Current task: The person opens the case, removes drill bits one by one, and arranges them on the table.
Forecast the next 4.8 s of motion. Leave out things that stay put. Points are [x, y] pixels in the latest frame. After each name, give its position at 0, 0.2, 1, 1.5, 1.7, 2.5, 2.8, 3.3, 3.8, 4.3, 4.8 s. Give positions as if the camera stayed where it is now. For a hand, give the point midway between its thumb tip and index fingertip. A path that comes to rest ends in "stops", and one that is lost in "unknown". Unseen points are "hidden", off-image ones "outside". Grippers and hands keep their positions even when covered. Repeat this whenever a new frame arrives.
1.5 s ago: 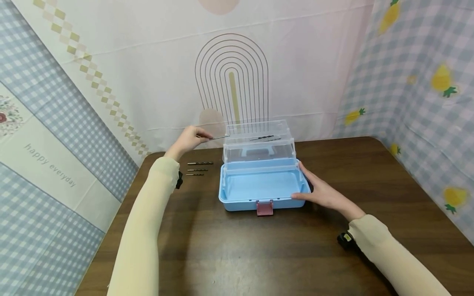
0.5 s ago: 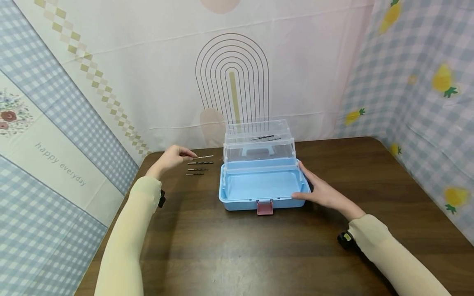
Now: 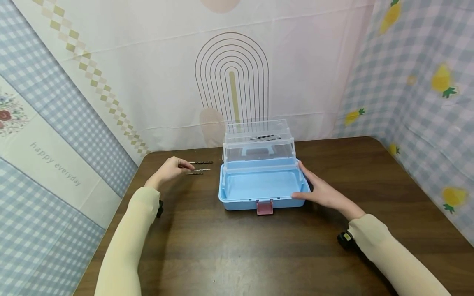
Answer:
thin silver drill bit: [199, 169] [199, 173] [196, 178] stops
left hand: [194, 170] [194, 173] [191, 178] [192, 178] [192, 178] [187, 175] [188, 172] [194, 159] [208, 140] [232, 130] [252, 131]

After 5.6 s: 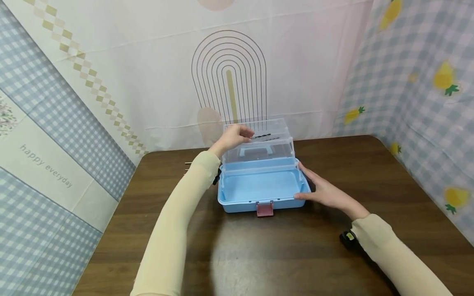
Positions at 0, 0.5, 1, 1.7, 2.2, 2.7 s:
thick black twist drill bit: [260, 136] [260, 137] [260, 138] [257, 134] [250, 130] [234, 126]
left hand: [254, 137] [254, 138] [254, 137] [250, 133] [243, 129] [228, 126]

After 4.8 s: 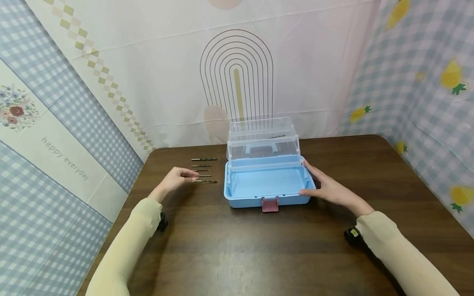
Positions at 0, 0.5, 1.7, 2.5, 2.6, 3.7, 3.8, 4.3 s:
left hand: [199, 177] [192, 178] [191, 179] [192, 180] [192, 180] [191, 142] [188, 133] [190, 112]

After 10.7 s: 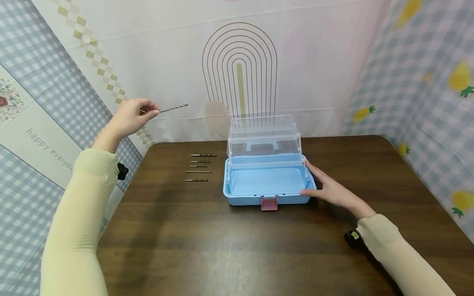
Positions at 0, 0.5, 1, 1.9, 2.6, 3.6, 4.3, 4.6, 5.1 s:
long silver twist drill bit: [171, 109] [177, 124] [186, 147] [195, 181] [197, 189] stops
left hand: [160, 112] [165, 127] [176, 149] [187, 179] [188, 188] stops

